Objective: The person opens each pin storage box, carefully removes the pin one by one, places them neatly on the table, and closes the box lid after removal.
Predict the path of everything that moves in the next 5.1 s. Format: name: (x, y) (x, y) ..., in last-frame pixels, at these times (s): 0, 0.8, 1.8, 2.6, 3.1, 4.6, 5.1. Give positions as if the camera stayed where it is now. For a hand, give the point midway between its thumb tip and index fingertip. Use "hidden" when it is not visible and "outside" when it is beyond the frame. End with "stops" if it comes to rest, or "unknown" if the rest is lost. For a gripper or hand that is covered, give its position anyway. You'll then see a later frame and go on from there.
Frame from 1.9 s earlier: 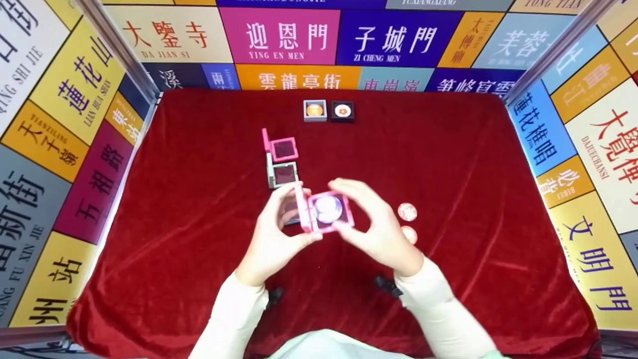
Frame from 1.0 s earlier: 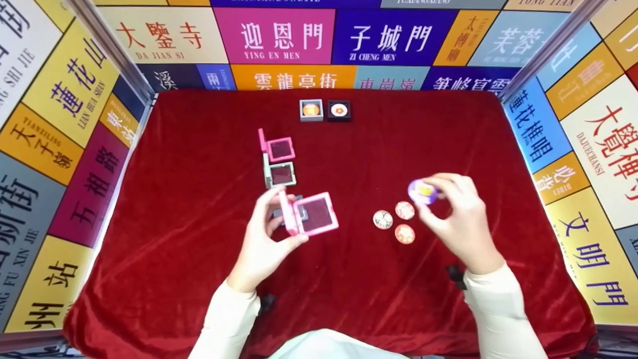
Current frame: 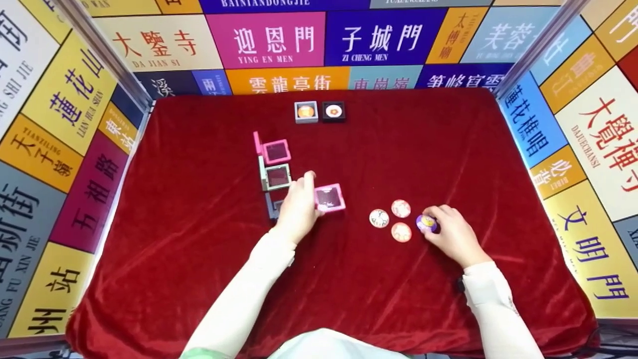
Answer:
black pin box: (334, 112) (334, 112) (329, 111) (320, 133) (310, 173) (312, 205) (306, 204)
white pin with orange flower: (334, 111) (334, 111) (329, 110) (320, 132) (310, 173) (310, 206) (303, 206)
left hand: (323, 188) (329, 197) (263, 290) (261, 290) (279, 237) (334, 195) (332, 195)
right hand: (431, 219) (417, 191) (345, 116) (342, 132) (339, 175) (325, 184) (320, 185)

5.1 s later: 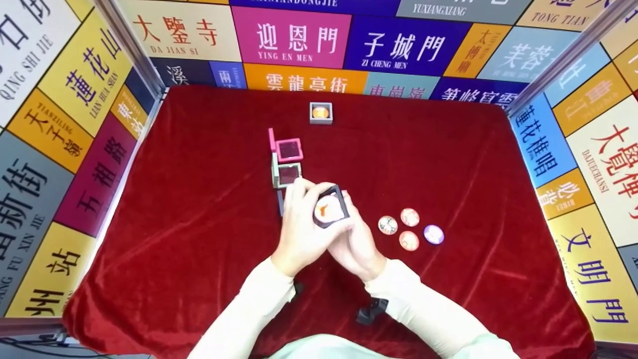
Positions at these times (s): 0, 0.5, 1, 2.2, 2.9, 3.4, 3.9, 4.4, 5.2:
black pin box: (331, 206) (333, 207) (331, 206) (326, 211) (323, 195) (332, 158) (326, 169) (323, 162) (323, 162)
white pin with orange flower: (328, 208) (337, 207) (336, 205) (397, 172) (430, 205) (429, 210) stops
left hand: (351, 199) (340, 199) (323, 200) (320, 208) (318, 184) (329, 149) (320, 157) (329, 162) (296, 290)
right hand: (339, 188) (348, 188) (350, 186) (392, 169) (430, 199) (428, 205) (428, 201) (427, 199) (399, 167)

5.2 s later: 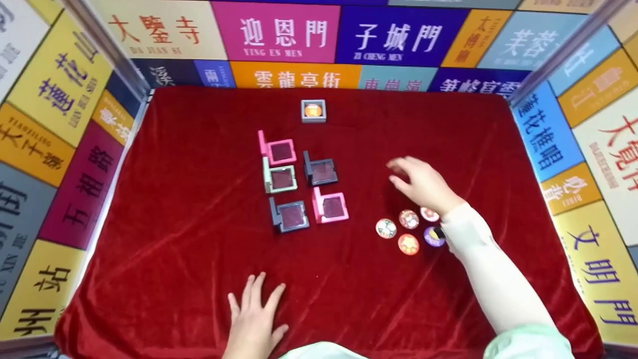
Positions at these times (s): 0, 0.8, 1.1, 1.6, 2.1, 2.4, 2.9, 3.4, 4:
gray pin box: (313, 111) (312, 111) (314, 113) (313, 107) (318, 174) (317, 190) (317, 197) (322, 193) (326, 186)
orange round pin: (313, 111) (312, 111) (314, 113) (313, 107) (317, 174) (317, 189) (317, 196) (320, 192) (324, 186)
left hand: (291, 300) (289, 300) (288, 300) (284, 300) (275, 247) (301, 211) (319, 191) (342, 184) (350, 180)
right hand: (395, 168) (330, 114) (327, 117) (328, 112) (339, 180) (339, 196) (346, 176) (333, 171) (340, 167)

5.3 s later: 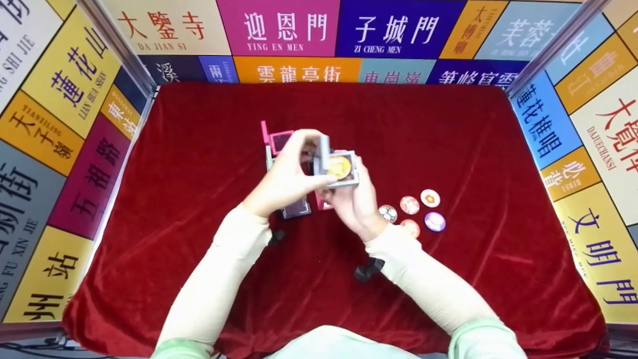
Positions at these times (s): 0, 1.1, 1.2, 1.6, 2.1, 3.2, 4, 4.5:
gray pin box: (336, 168) (308, 155) (308, 157) (314, 155) (315, 154) (317, 136) stops
orange round pin: (339, 167) (321, 150) (323, 147) (378, 133) (412, 167) (407, 179) (407, 179) (413, 179)
left hand: (339, 155) (310, 141) (309, 142) (306, 143) (307, 142) (313, 119) (307, 120) (295, 243)
right hand: (352, 151) (317, 143) (320, 140) (376, 127) (416, 165) (415, 176) (414, 177) (389, 202)

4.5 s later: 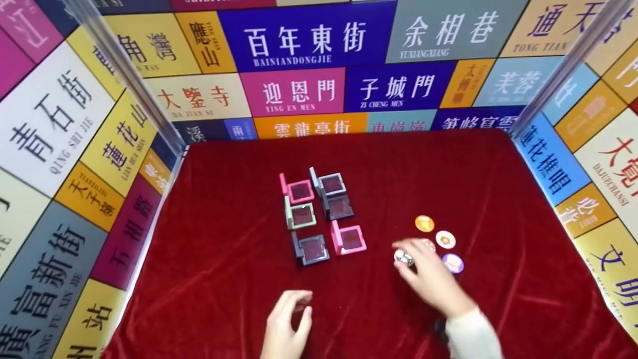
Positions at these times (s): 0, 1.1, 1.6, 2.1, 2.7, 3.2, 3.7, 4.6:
left hand: (314, 291) (320, 241) (329, 244) stops
right hand: (402, 248) (366, 261) (367, 262) (353, 245) (342, 245) (360, 242) stops

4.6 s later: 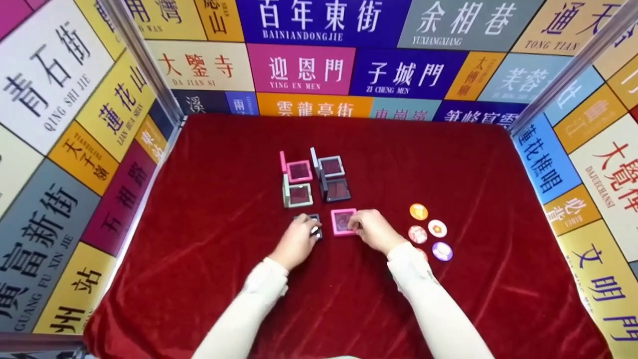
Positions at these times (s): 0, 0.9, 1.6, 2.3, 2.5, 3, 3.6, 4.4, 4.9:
left hand: (324, 224) (306, 189) (319, 197) (320, 195) (320, 195) (321, 195) (319, 195) (294, 159) (306, 160)
right hand: (361, 226) (356, 230) (358, 230) (354, 220) (343, 199) (334, 185) (354, 192) stops

